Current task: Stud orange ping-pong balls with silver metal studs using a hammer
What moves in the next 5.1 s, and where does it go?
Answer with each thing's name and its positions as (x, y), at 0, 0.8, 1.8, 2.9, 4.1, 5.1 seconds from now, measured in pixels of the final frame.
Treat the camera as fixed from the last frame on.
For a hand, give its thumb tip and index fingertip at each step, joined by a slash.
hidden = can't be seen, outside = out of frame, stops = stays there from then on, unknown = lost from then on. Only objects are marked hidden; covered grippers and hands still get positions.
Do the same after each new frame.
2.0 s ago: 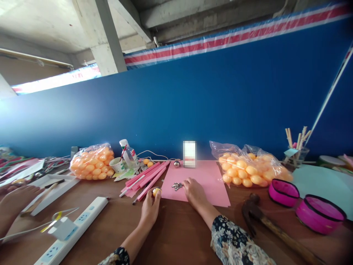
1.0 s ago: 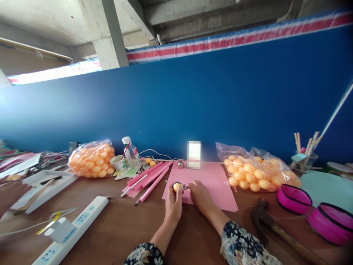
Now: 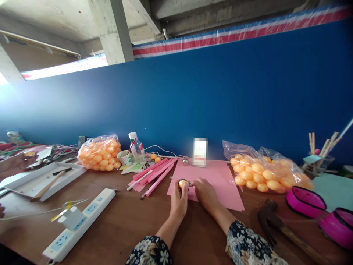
orange ping-pong ball with silver studs: (183, 183) (183, 183) (183, 183) (183, 183) (184, 184) (201, 194)
left hand: (186, 183)/(185, 180) (186, 183)/(184, 180) (186, 183)/(184, 179) (186, 184)/(184, 180) (188, 184)/(186, 179) (205, 196)/(201, 187)
right hand: (196, 186)/(193, 186) (196, 186)/(194, 187) (196, 187)/(193, 187) (198, 187)/(195, 187) (198, 184)/(196, 186) (214, 194)/(212, 199)

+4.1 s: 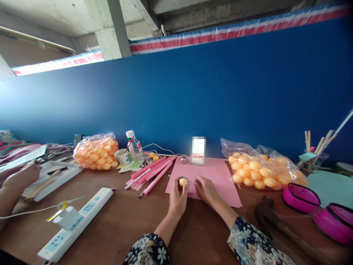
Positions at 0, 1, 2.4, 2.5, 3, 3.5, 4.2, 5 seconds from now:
orange ping-pong ball with silver studs: (183, 182) (199, 192) (201, 194) stops
left hand: (187, 183)/(184, 177) (203, 194)/(199, 185) (207, 199)/(202, 187) (207, 199)/(201, 187) (207, 199)/(201, 187) (207, 200)/(201, 187) stops
right hand: (196, 183)/(195, 184) (212, 191)/(210, 196) (207, 195)/(206, 197) (207, 195)/(206, 197) (208, 195)/(206, 199) (207, 195)/(206, 200) (206, 196)/(205, 200) (206, 196)/(208, 202)

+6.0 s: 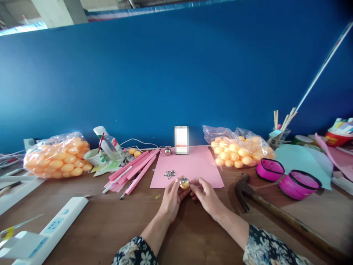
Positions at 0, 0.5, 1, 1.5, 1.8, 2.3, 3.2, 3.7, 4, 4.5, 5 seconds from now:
orange ping-pong ball with silver studs: (184, 183) (184, 184) (186, 185) (185, 184) (188, 186) (190, 189) (187, 185) stops
claw hammer with wooden handle: (270, 208) (270, 208) (270, 208) (270, 211) (264, 223) (226, 218) (227, 217) (230, 216) (230, 216) (225, 217) (229, 215)
left hand: (180, 180)/(184, 177) (183, 181)/(183, 175) (184, 182)/(186, 178) (191, 189)/(186, 177) (194, 191)/(189, 179) (197, 195)/(193, 182) (192, 190)/(189, 177) (189, 187)/(189, 179) (185, 184)/(188, 180) stops
right hand: (191, 184)/(190, 185) (196, 184)/(195, 183) (257, 208)/(256, 194) (265, 209)/(262, 200) (257, 213)/(249, 208) (221, 223)/(219, 208) (219, 210)/(219, 218) (219, 206)/(220, 215) (219, 207)/(218, 216) (217, 211)/(217, 220) (218, 208)/(219, 217)

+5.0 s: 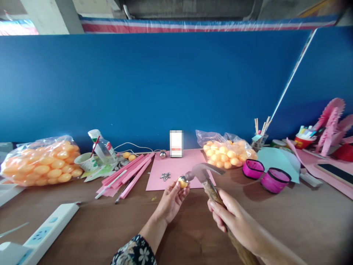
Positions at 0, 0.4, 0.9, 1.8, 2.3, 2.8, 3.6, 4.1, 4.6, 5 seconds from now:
orange ping-pong ball with silver studs: (183, 182) (182, 181) (179, 180) (183, 185) (181, 183) (183, 183) (184, 185) (183, 184) (172, 180) (171, 179)
claw hammer with wooden handle: (221, 205) (221, 206) (221, 207) (217, 208) (231, 201) (252, 197) (253, 197) (249, 196) stops
left hand: (180, 182)/(184, 179) (178, 182)/(184, 180) (176, 180)/(182, 179) (188, 190)/(182, 178) (187, 189)/(181, 177) (188, 189)/(182, 178) (189, 190)/(183, 179) (188, 189)/(183, 179) (174, 179)/(172, 175) (174, 179)/(172, 176)
right hand: (211, 201)/(212, 209) (212, 202)/(211, 208) (212, 201)/(213, 209) (210, 204)/(211, 211) (220, 193)/(220, 198) (243, 193)/(240, 188) (244, 193)/(241, 187) (213, 183)/(210, 175) (170, 173)/(167, 172) (168, 176)/(167, 175)

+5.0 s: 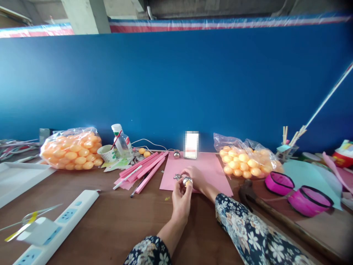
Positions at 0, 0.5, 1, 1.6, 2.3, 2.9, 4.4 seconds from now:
orange ping-pong ball with silver studs: (188, 182) (188, 181) (194, 184) stops
left hand: (191, 182)/(188, 178) (192, 182)/(188, 178) (197, 186)/(193, 179) stops
right hand: (182, 177)/(181, 176) (189, 175)/(187, 174) (203, 179)/(201, 182) (203, 184)/(201, 182) stops

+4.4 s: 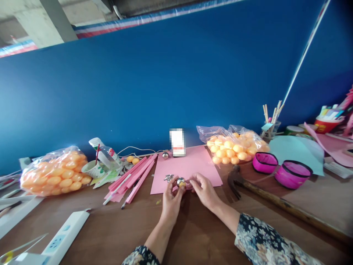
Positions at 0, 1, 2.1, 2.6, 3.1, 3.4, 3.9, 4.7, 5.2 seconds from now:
right hand: (191, 180)/(189, 181) (190, 181)/(188, 183) (187, 184)/(186, 186) (187, 183)/(186, 187) (187, 183)/(186, 187) (186, 184)/(185, 188) (187, 184)/(186, 188) (186, 185)/(187, 190) (185, 185)/(188, 184)

